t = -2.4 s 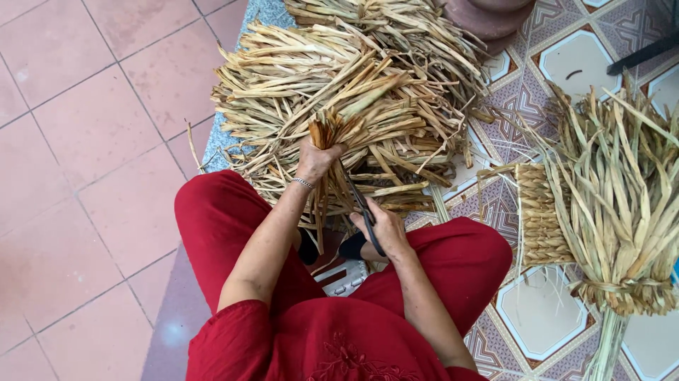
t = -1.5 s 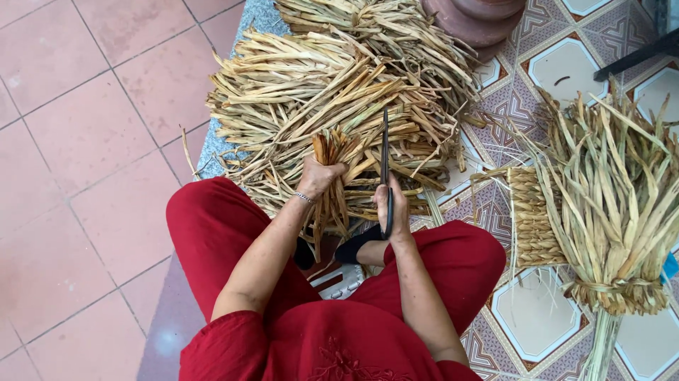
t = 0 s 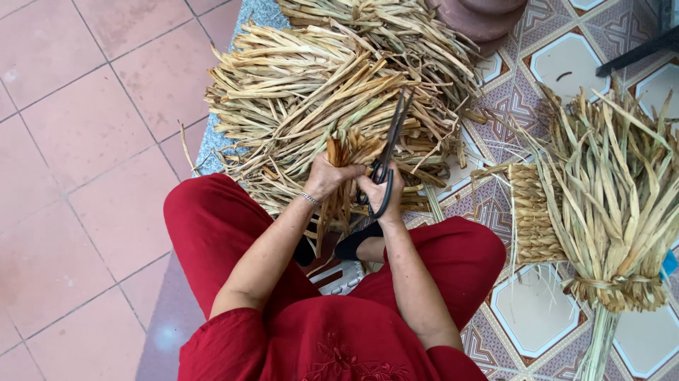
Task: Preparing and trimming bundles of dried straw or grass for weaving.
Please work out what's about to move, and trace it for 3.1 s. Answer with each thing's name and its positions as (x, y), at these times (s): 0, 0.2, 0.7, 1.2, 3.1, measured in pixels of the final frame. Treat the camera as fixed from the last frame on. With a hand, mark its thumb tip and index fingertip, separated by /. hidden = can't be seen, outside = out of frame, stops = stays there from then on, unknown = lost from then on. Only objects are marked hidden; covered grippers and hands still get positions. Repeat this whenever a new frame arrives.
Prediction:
large black-handled scissors: (386, 161) (389, 161) (411, 145) (372, 182) (407, 180)
left hand: (361, 167)/(356, 152) (358, 167)/(353, 152) (365, 177)/(362, 156) (352, 159)/(342, 137) unknown
right hand: (359, 176)/(375, 161) (361, 174)/(378, 156) (382, 158)/(398, 138) (379, 188)/(365, 172) (398, 202)/(414, 170)

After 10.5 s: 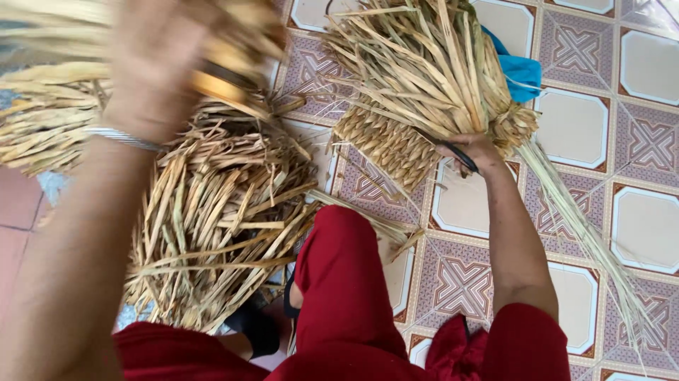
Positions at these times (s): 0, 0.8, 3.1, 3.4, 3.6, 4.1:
large black-handled scissors: (450, 148) (443, 154) (435, 132) (303, 143) (202, 175) (175, 191)
thick bunch of dried straw strips: (127, 37) (356, 118) (369, 135) stops
left hand: (240, 47)/(247, 43) (406, 199)/(432, 167) unknown
right hand: (440, 150)/(445, 146) (439, 156)/(443, 147) (432, 144)/(440, 128) (302, 157)/(302, 132) (212, 188)/(204, 162) (182, 204)/(174, 178)

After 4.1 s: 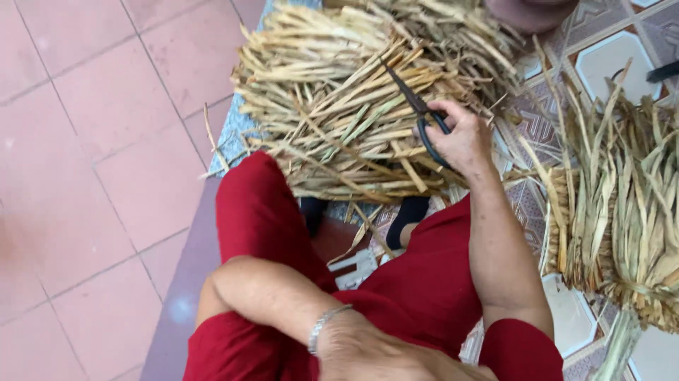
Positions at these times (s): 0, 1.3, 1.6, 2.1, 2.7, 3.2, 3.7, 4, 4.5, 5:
large black-handled scissors: (422, 114) (449, 92) (480, 100) (414, 124) (371, 141) (371, 132) (366, 150) (359, 152) (384, 143) (496, 115)
small handful of dried straw strips: hidden hidden (339, 146) (374, 132) (348, 145) (334, 153) (328, 145) (329, 147) (330, 149) (352, 137)
left hand: (388, 379)/(483, 377) (344, 183)/(349, 171) (340, 163)/(340, 156) (371, 170)/(365, 152) (337, 116)/(348, 117) (336, 126)/(333, 110) (337, 121)/(332, 114) (341, 125)/(334, 118) (334, 118)/(335, 122) (374, 123)/(371, 123)
right hand: (418, 128)/(430, 105) (438, 110)/(457, 86) (463, 110)/(467, 94) (392, 135)/(400, 122) (356, 172)/(353, 145) (347, 157)/(352, 135) (373, 156)/(357, 139) (366, 164)/(353, 143) (386, 145)/(372, 145) (531, 111)/(484, 107)

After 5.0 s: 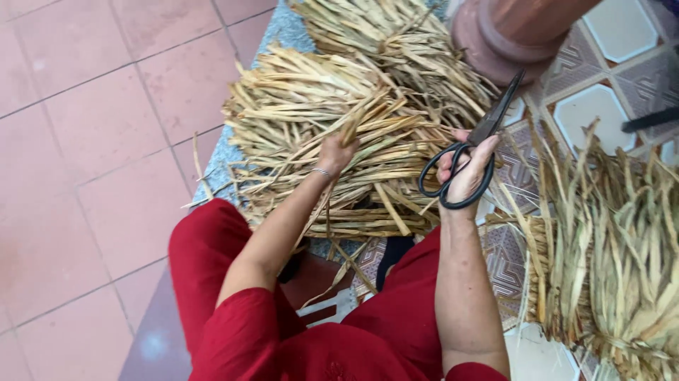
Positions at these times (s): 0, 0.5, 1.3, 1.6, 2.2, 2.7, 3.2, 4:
large black-handled scissors: (470, 143) (470, 157) (408, 161) (425, 157) (431, 153) (413, 154) (415, 171) (455, 146)
small handful of dried straw strips: (337, 157) (370, 131) (361, 160) (346, 163) (334, 126) (342, 163) (337, 179) (330, 156)
left hand: (359, 145)/(356, 145) (383, 127)/(381, 118) (389, 141)/(384, 138) (369, 134)/(364, 136) (346, 127)/(335, 116) (360, 139)/(359, 136) (366, 172)/(361, 167) (354, 125)/(343, 107)
right hand: (500, 141)/(459, 135) (479, 153)/(449, 150) (414, 160)/(395, 172) (428, 152)/(406, 159) (444, 147)/(415, 154) (418, 152)/(405, 156) (397, 177)/(407, 159) (449, 148)/(442, 146)

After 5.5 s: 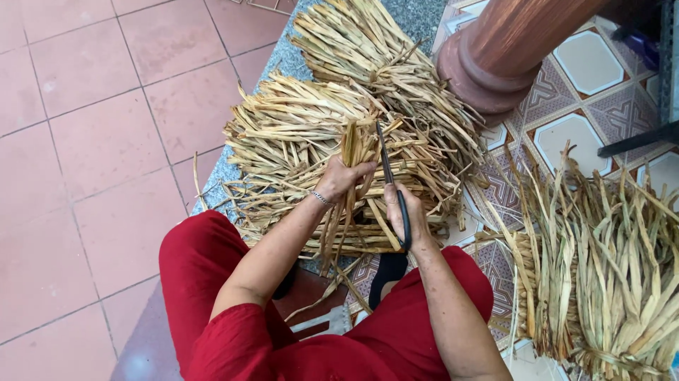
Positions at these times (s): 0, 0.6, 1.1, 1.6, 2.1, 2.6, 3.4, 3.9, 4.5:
large black-handled scissors: (393, 188) (448, 176) (459, 176) (457, 175) (447, 163) (434, 168) (413, 169) (408, 169) (484, 179)
small handful of dried straw strips: (345, 185) (324, 174) (346, 150) (361, 145) (344, 203) (340, 216) (350, 207) (350, 204) (371, 164)
left hand: (373, 166)/(368, 165) (344, 151)/(342, 144) (355, 146)/(349, 135) (367, 151)/(360, 143) (371, 190)/(366, 176) (367, 203)/(364, 191) (371, 189)/(367, 182) (368, 181)/(364, 160) (381, 168)/(372, 162)
right hand: (390, 186)/(383, 194) (470, 172)/(432, 173) (481, 173)/(441, 172) (476, 171)/(440, 171) (420, 168)/(431, 159) (403, 182)/(418, 163) (385, 190)/(400, 164) (389, 189)/(404, 166) (460, 180)/(472, 170)

